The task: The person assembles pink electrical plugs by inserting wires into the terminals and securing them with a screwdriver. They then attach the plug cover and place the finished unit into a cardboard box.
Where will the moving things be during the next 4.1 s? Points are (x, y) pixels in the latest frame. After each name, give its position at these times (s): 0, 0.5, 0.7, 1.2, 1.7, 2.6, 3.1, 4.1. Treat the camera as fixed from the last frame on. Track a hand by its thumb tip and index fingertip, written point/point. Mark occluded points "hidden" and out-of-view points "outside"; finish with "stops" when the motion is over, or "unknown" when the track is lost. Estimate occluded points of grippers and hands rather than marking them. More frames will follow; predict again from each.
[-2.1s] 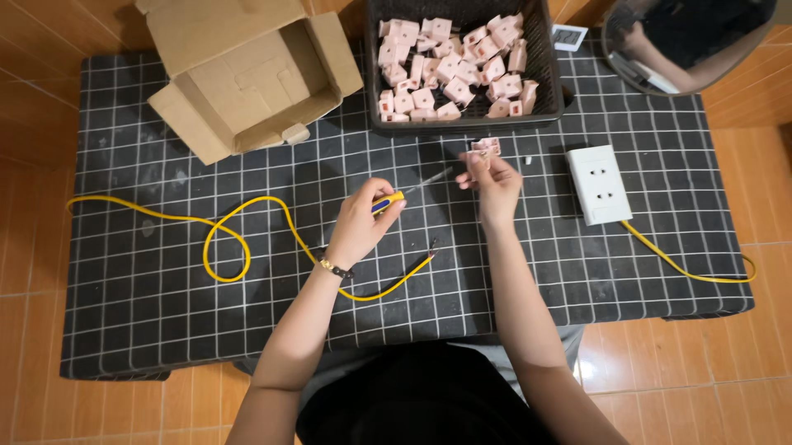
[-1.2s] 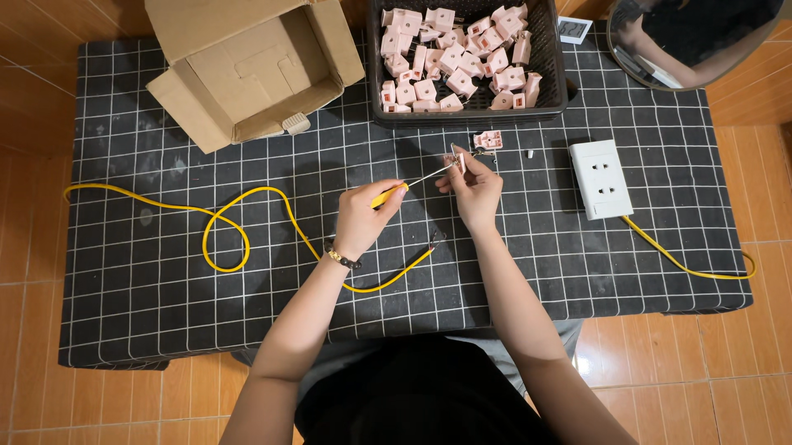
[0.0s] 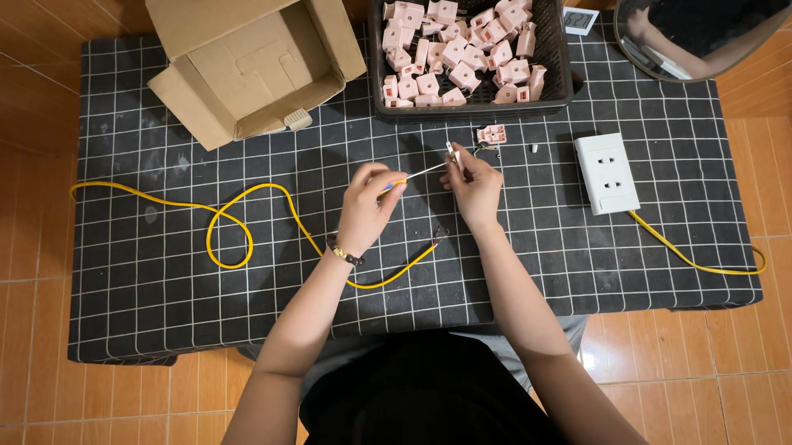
yellow and blue screwdriver: (400, 183) (402, 182) (403, 186) (406, 185) (405, 181) (400, 181) (420, 215) (423, 232)
pink plug body with prongs: (454, 157) (457, 156) (453, 156) (457, 154) (456, 156) (481, 153) (473, 162) (433, 186)
left hand: (400, 183)/(403, 176) (403, 183)/(399, 156) (394, 179)/(388, 154) (397, 181)/(391, 155) (401, 182)/(407, 164) (398, 176)/(397, 162) (421, 219)/(426, 209) (413, 185)/(422, 174)
right hand: (449, 160)/(452, 143) (452, 157)/(456, 140) (448, 158)/(451, 142) (452, 156)/(456, 140) (449, 156)/(453, 141) (469, 150)/(477, 148) (466, 160)/(468, 158) (429, 181)/(420, 185)

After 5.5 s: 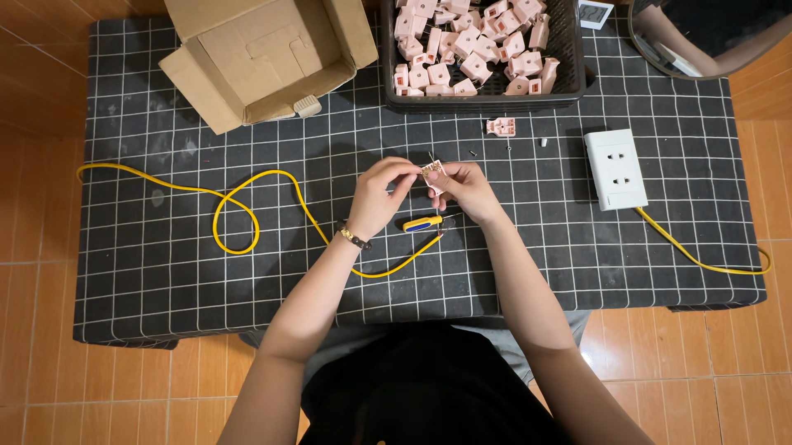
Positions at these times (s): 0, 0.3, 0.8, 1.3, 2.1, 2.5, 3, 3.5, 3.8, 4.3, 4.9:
yellow and blue screwdriver: (428, 222) (428, 222) (428, 222) (428, 222) (428, 222) (428, 222) (414, 183) (405, 167) stops
pink plug body with prongs: (433, 176) (431, 176) (428, 180) (430, 177) (426, 185) (447, 163) (478, 143) (464, 149) (461, 149) (456, 151) (453, 153)
left hand: (414, 173)/(421, 167) (412, 168)/(416, 164) (415, 170)/(419, 166) (411, 172)/(424, 168) (408, 173)/(421, 174) (424, 197)/(427, 189) (399, 182)/(411, 178) (405, 170)/(404, 162) (405, 169)/(405, 167) (402, 166)/(400, 164) (399, 165)/(394, 152)
right hand: (424, 171)/(422, 184) (420, 174)/(420, 185) (417, 179)/(417, 189) (413, 189)/(417, 191) (413, 189)/(418, 199) (435, 156)/(431, 164) (470, 135)/(463, 136) (455, 145)/(451, 146) (451, 146)/(449, 147) (447, 152)/(451, 149) (446, 153)/(449, 147)

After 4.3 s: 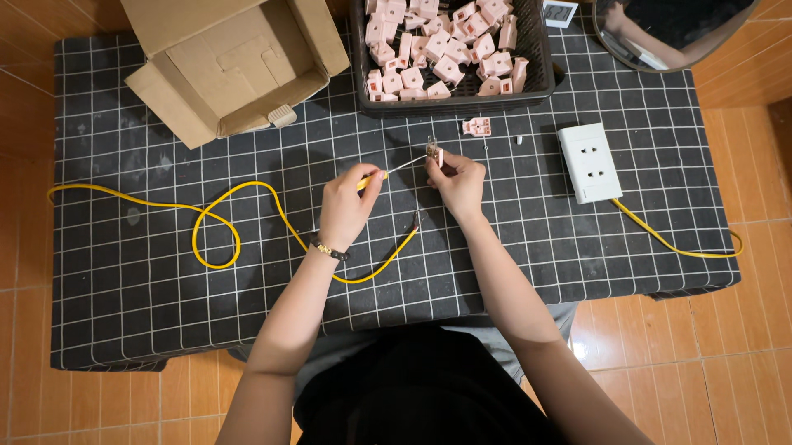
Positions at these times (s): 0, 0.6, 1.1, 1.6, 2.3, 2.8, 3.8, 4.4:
yellow and blue screwdriver: (382, 176) (380, 178) (380, 177) (359, 166) (365, 165) stops
pink plug body with prongs: (434, 155) (432, 156) (435, 155) (445, 149) (428, 165) (425, 167) (417, 182) (423, 169)
left hand: (380, 172)/(379, 170) (378, 171)/(372, 159) (385, 175)/(383, 160) (365, 164)/(362, 150) (389, 174)/(388, 154) (388, 174)/(389, 166) (398, 188)/(402, 179) (391, 179)/(397, 175)
right hand: (425, 156)/(429, 152) (424, 157)/(427, 150) (425, 157)/(429, 149) (439, 146)/(434, 143) (422, 164)/(411, 160) (417, 165)/(407, 162) (413, 184)/(402, 183) (420, 166)/(406, 164)

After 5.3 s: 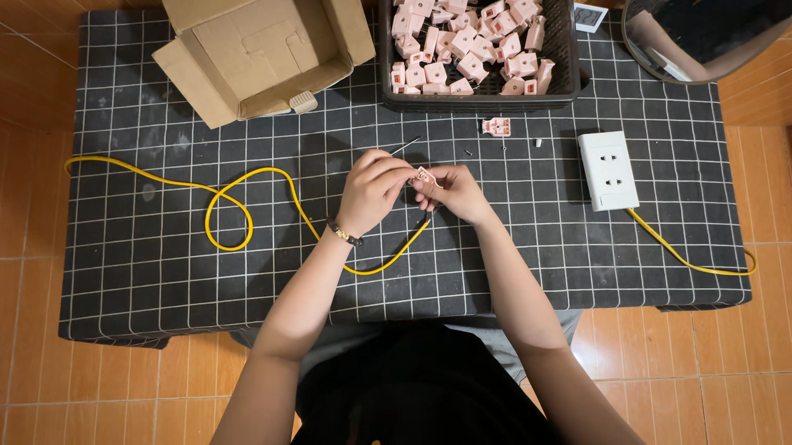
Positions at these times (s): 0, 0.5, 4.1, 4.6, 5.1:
pink plug body with prongs: (424, 178) (424, 181) (446, 163) (445, 157) (450, 157)
right hand: (412, 182)/(411, 187) (413, 181)/(409, 186) (436, 149)/(423, 154) (439, 147)/(428, 153) (443, 142)/(432, 153)

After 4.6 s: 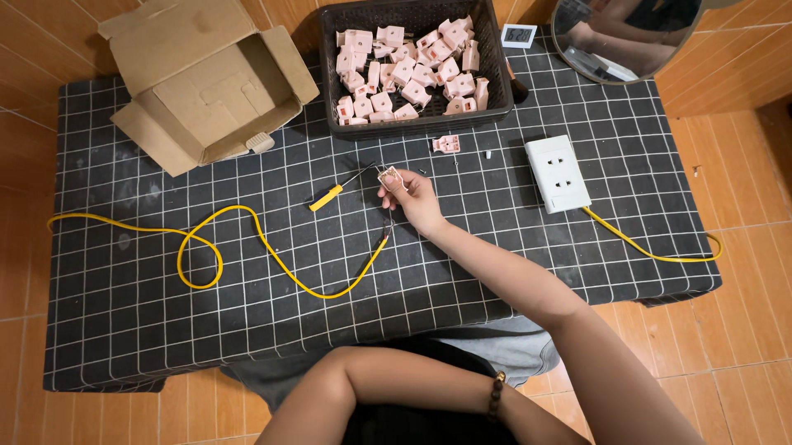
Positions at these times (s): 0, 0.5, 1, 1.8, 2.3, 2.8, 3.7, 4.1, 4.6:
pink plug body with prongs: (390, 178) (391, 177) (395, 178) (381, 179) (391, 175) (385, 183) (386, 183) (464, 145) (466, 144)
pink plug cover: (447, 145) (447, 145) (412, 164) (360, 192) (361, 182) (373, 186) (387, 181) (465, 144) (466, 143)
left hand: (496, 428)/(498, 429) (581, 382)/(587, 393) (470, 138)/(470, 140) (362, 186)/(356, 179) (371, 197)/(358, 179) (377, 201)/(370, 181) (383, 203)/(380, 183) (398, 195)/(400, 190) (416, 170)/(415, 174)
right hand: (382, 170)/(374, 176) (381, 165)/(374, 176) (382, 168)/(378, 176) (376, 170)/(368, 169) (388, 167)/(379, 166) (392, 170)/(377, 169) (378, 186)/(377, 171) (458, 140)/(452, 144) (458, 137)/(455, 137)

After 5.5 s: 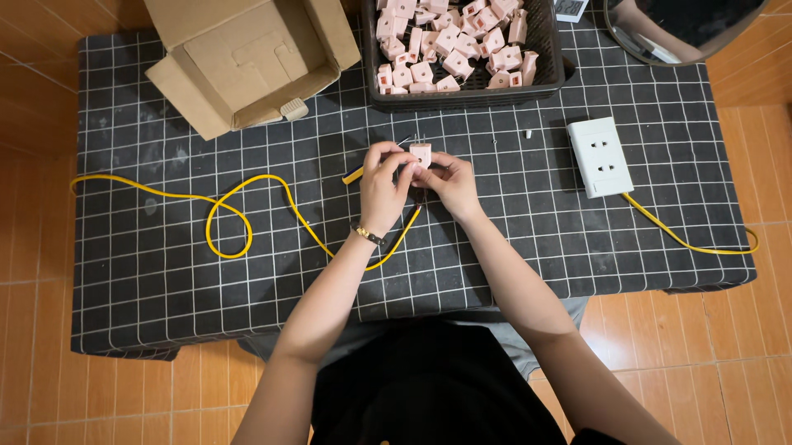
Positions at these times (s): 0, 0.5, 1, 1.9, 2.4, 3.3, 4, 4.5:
yellow and blue screwdriver: (358, 174) (358, 174) (358, 174) (358, 174) (358, 174) (358, 174) (370, 164) (400, 155)
pink plug body with prongs: (421, 156) (416, 159) (413, 158) (408, 162) (411, 165) (416, 167) (458, 132) (475, 130)
pink plug cover: (421, 155) (416, 158) (413, 157) (408, 162) (411, 165) (416, 167) (458, 132) (475, 130)
left hand: (412, 162)/(413, 161) (421, 163)/(416, 142) (412, 159)/(407, 141) (413, 160)/(408, 144) (416, 164)/(411, 149) (416, 166)/(416, 151) (369, 182)/(370, 143) (393, 163)/(392, 148)
right hand: (411, 164)/(412, 152) (408, 169)/(409, 153) (409, 172)/(409, 152) (495, 138)/(497, 132) (496, 132)/(496, 131) (426, 160)/(414, 160) (454, 137)/(447, 129) (467, 130)/(468, 124)

